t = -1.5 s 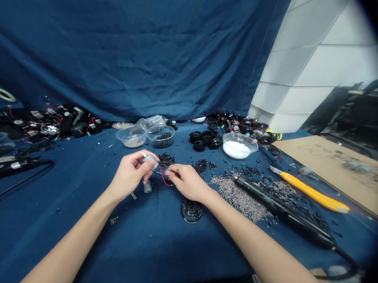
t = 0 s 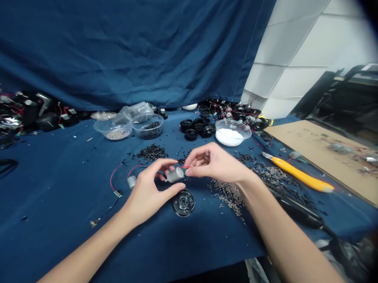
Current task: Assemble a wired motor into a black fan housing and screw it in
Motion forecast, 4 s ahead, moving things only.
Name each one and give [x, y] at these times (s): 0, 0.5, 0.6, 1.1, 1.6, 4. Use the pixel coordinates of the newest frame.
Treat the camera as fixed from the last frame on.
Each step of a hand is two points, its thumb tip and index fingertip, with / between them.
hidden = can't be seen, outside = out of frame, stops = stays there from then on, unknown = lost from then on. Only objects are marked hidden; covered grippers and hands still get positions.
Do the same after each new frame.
grey motor with red and black wires: [175, 175] [180, 182] [186, 190] [189, 200] [189, 206] hidden
round black fan housing: [184, 203] [184, 203] [184, 203] [184, 203] [184, 203] [243, 208]
left hand: [183, 184]/[180, 170] [187, 187]/[181, 175] [193, 196]/[188, 181] [192, 206]/[191, 200] [194, 211]/[192, 202] unknown
right hand: [184, 178]/[186, 172] [188, 151]/[191, 146] [191, 143]/[194, 150] [195, 160]/[206, 175] [193, 208]/[190, 198] [241, 197]/[212, 189]

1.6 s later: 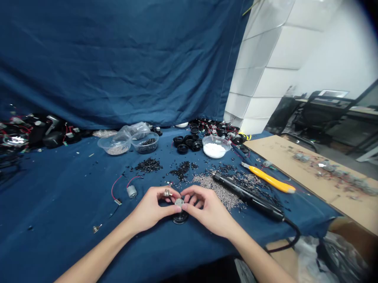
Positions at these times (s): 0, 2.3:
round black fan housing: [180, 215] [208, 192]
left hand: [182, 209]/[181, 202] outside/[250, 247]
right hand: [182, 205]/[179, 199] [207, 187]/[192, 186]

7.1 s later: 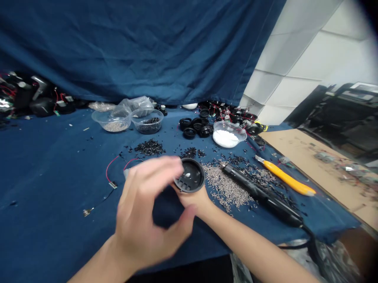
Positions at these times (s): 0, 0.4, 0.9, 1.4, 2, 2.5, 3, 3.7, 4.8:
round black fan housing: [190, 175] [130, 133] [98, 101] [165, 193] hidden hidden [174, 194] stops
black corded electric screwdriver: [262, 195] [262, 195] [254, 190] [265, 185] [269, 182] [324, 169] [252, 137] [241, 142] [223, 152]
tiny screw: hidden hidden hidden hidden hidden hidden hidden [178, 170] [193, 182]
left hand: [187, 196]/[175, 158] [159, 141]/[148, 130] [139, 108]/[133, 120] [163, 214]/[174, 190] [219, 165]/[232, 149] [222, 149]/[227, 146] [173, 160]/[170, 157] [182, 164]/[174, 166] [194, 190]/[196, 190]
right hand: [162, 177]/[162, 172] [168, 188]/[164, 166] [254, 196]/[254, 182] [260, 192]/[262, 174] [259, 183]/[254, 159] [299, 175]/[260, 146] [279, 114]/[252, 123] [266, 123]/[242, 128] [245, 137]/[229, 137]

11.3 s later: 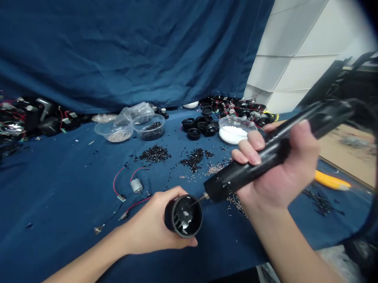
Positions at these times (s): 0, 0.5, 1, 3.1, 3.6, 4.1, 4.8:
grey motor with red and black wires: hidden hidden hidden hidden hidden [178, 217] [191, 214]
round black fan housing: [184, 215] [185, 225] [181, 226] [183, 259] [183, 253] [189, 212] [204, 211]
black corded electric screwdriver: [275, 151] [273, 155] hidden hidden hidden [262, 182] [223, 231]
left hand: [196, 245]/[188, 211] [202, 266]/[197, 218] [192, 250]/[189, 224] outside/[195, 256] outside/[194, 248] [187, 232]/[192, 188] [187, 221]/[185, 211]
right hand: [303, 116]/[271, 131] [317, 128]/[273, 137] unknown

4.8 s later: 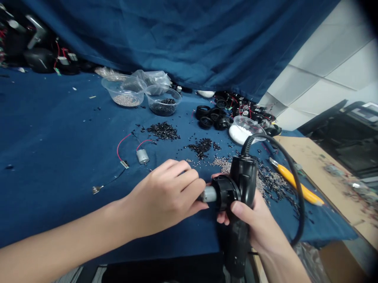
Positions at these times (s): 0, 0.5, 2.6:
grey motor with red and black wires: [209, 193] [208, 204] hidden
round black fan housing: [225, 193] [229, 207] [202, 218]
black corded electric screwdriver: [241, 214] [246, 223] hidden
left hand: [205, 198]/[199, 190] [211, 214]/[200, 211] [219, 251]/[219, 209]
right hand: [227, 202]/[216, 179] [232, 232]/[216, 191] unknown

